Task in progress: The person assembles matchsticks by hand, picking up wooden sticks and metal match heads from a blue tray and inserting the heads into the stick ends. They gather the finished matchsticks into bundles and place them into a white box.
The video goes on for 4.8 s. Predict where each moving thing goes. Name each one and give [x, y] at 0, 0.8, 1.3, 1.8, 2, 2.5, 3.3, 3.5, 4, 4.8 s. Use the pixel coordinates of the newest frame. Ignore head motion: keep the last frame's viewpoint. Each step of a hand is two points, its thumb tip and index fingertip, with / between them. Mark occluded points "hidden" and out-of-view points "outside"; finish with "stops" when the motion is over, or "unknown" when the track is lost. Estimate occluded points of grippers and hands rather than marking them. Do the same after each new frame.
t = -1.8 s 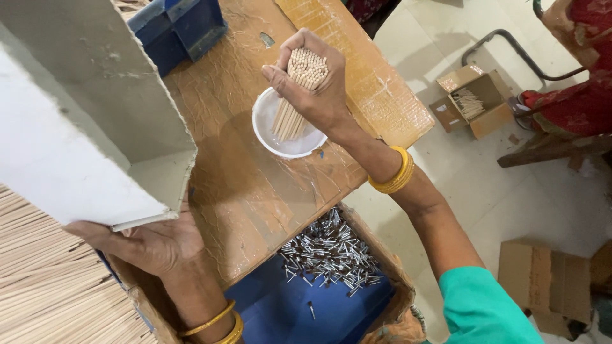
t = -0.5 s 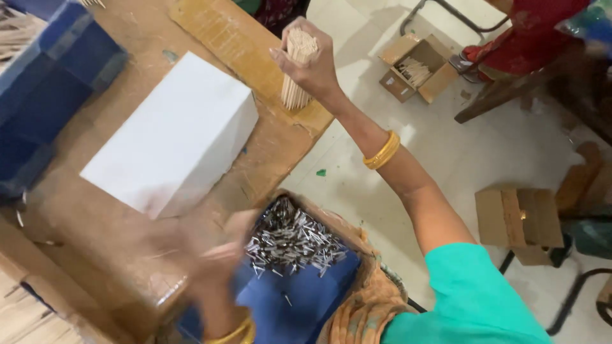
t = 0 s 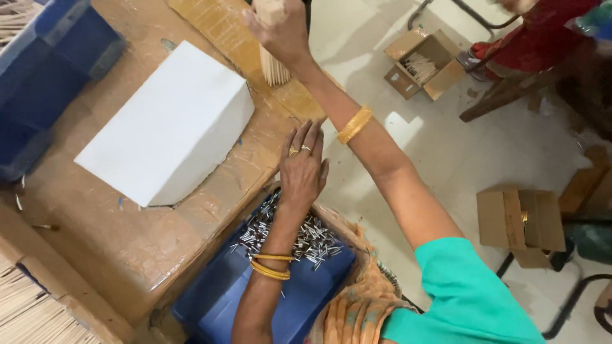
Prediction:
bundle of wooden sticks: [274, 46] [304, 70] [299, 225] [255, 312] [257, 315] [308, 320] [225, 322] [225, 321] [239, 311] [244, 312]
left hand: [325, 164]/[317, 129] [313, 152]/[309, 137] [287, 266]/[311, 236] [272, 314]/[279, 284] [276, 316]/[273, 295] [339, 341]/[329, 314] [249, 317]/[237, 306] [251, 316]/[239, 306] [265, 310]/[261, 297] [266, 304]/[263, 296]
right hand: [248, 14]/[260, 13] [282, 60]/[292, 55] [319, 227]/[305, 222] [294, 341]/outside outside [327, 341]/[298, 326] [243, 256]/[242, 250] [243, 255]/[242, 249] [270, 261]/[269, 262] [265, 276]/[264, 279]

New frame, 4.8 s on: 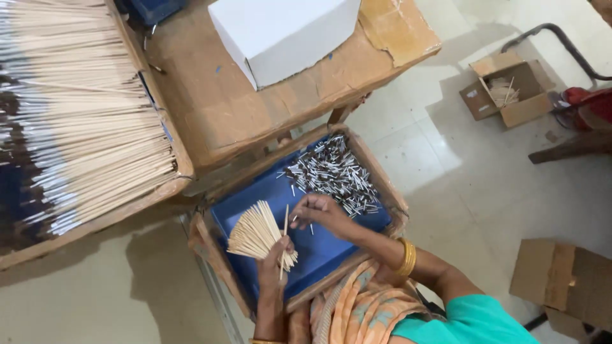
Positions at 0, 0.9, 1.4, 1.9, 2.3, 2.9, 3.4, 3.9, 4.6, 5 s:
bundle of wooden sticks: [260, 235] [258, 236] [258, 234] [251, 245] [257, 243] [235, 241] [248, 240] [236, 248] [248, 242] [269, 248]
single wooden stick: [284, 239] [266, 241] [266, 244] [240, 233] [219, 224] stops
single wooden stick: hidden hidden hidden hidden hidden [254, 233] [258, 227] [238, 210] stops
single wooden stick: hidden hidden hidden hidden hidden hidden hidden hidden [275, 247] [274, 222]
left hand: [282, 238]/[281, 231] [284, 249]/[286, 239] [288, 241]/[285, 233] [274, 251]/[262, 240] [278, 253]/[269, 245] [261, 246]/[259, 239] [278, 247]/[274, 240] [261, 246]/[250, 243] [275, 249]/[274, 240] [275, 248]/[265, 241]
right hand: [299, 207]/[296, 211] [300, 202]/[301, 204] [296, 213]/[296, 212] [309, 228]/[305, 222] [305, 199]/[297, 194] [283, 195]/[283, 194] [285, 202]/[286, 205] [295, 236]/[290, 228] [284, 201]/[285, 204] [273, 208]/[279, 213]

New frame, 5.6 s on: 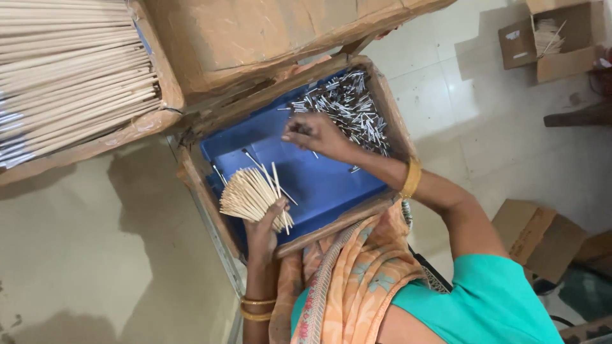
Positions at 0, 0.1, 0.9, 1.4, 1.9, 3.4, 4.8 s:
bundle of wooden sticks: [252, 196] [253, 194] [257, 195] [284, 203] [251, 201] [250, 197] [253, 213]
single wooden stick: [279, 193] [280, 197] [290, 196] [285, 166] [290, 177] stops
left hand: [281, 202]/[275, 193] [281, 199]/[278, 192] [288, 198]/[283, 191] [287, 204]/[275, 191] [277, 204]/[266, 194] [280, 201]/[271, 191] [276, 219]/[265, 212]
right hand: [288, 140]/[290, 137] [291, 143]/[291, 144] [299, 156]/[297, 157] [282, 147]/[285, 144] [287, 129]/[288, 121] [303, 128]/[304, 124] [298, 127]/[296, 120]

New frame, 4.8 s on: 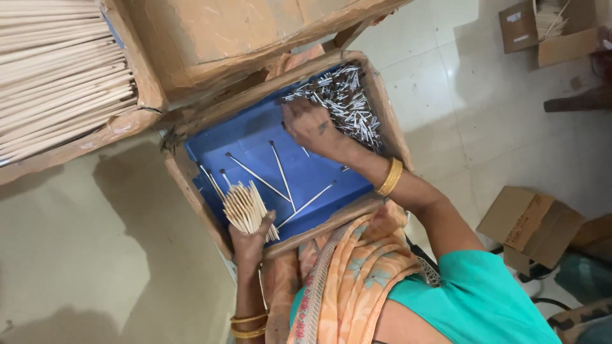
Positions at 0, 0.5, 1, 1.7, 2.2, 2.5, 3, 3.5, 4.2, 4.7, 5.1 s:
bundle of wooden sticks: [248, 209] [246, 190] [263, 192] [257, 202] [252, 189] [256, 189] [258, 202] [252, 193] [258, 209] [257, 190] [259, 190]
left hand: [271, 215]/[261, 208] [276, 194]/[272, 186] [290, 196]/[283, 185] [279, 210]/[271, 205] [282, 193]/[280, 187] [286, 192]/[280, 185] [283, 207]/[273, 202] [282, 197]/[279, 190] [281, 210]/[269, 203] [285, 196]/[282, 189] [288, 200]/[288, 193]
right hand: [292, 121]/[290, 114] [292, 130]/[292, 133] [294, 148]/[296, 151] [303, 134]/[293, 124] [295, 134]/[293, 137] [295, 152]/[297, 153] [303, 141]/[290, 131] [297, 138]/[295, 141] [293, 137]/[291, 124] [295, 140]/[293, 142] [298, 147]/[296, 151]

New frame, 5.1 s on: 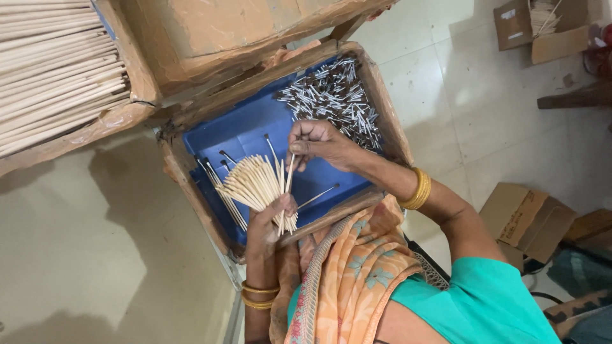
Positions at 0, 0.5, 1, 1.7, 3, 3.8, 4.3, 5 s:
bundle of wooden sticks: [256, 187] [290, 197] [253, 197] [257, 184] [248, 190] [288, 198] [249, 202] [258, 185]
left hand: [286, 198]/[286, 190] [292, 194]/[280, 186] [280, 203]/[269, 196] [288, 190]/[284, 183] [277, 197]/[264, 186] [292, 197]/[278, 187] [276, 205]/[261, 195] [287, 187]/[285, 183]
right hand: [296, 143]/[294, 147] [288, 146]/[292, 149] [293, 112]/[283, 99] [300, 134]/[298, 136] [284, 134]/[284, 134] [289, 146]/[290, 151] [292, 111]/[289, 106] [302, 129]/[300, 132]

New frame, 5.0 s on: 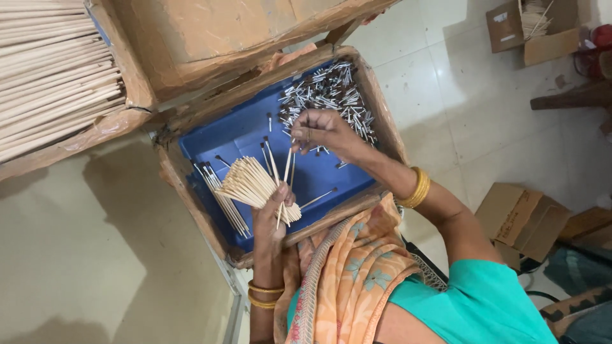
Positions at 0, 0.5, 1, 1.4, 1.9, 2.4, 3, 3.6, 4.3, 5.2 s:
bundle of wooden sticks: [254, 186] [263, 189] [244, 204] [240, 192] [276, 205] [252, 199] [245, 191] [248, 196] [246, 204] [246, 191]
left hand: [283, 188]/[281, 184] [290, 187]/[280, 181] [272, 206]/[254, 195] [273, 197]/[269, 189] [285, 198]/[273, 190] [276, 206]/[268, 201] [277, 196]/[272, 187] [280, 200]/[276, 191] [268, 207]/[264, 205] [276, 195]/[273, 190]
right hand: [297, 131]/[295, 133] [292, 146]/[295, 150] [272, 129]/[268, 121] [282, 134]/[282, 137] [284, 150]/[286, 153] [294, 159]/[278, 148] [287, 141]/[286, 143] [291, 149]/[291, 153] [290, 146]/[284, 136] [289, 146]/[288, 149]

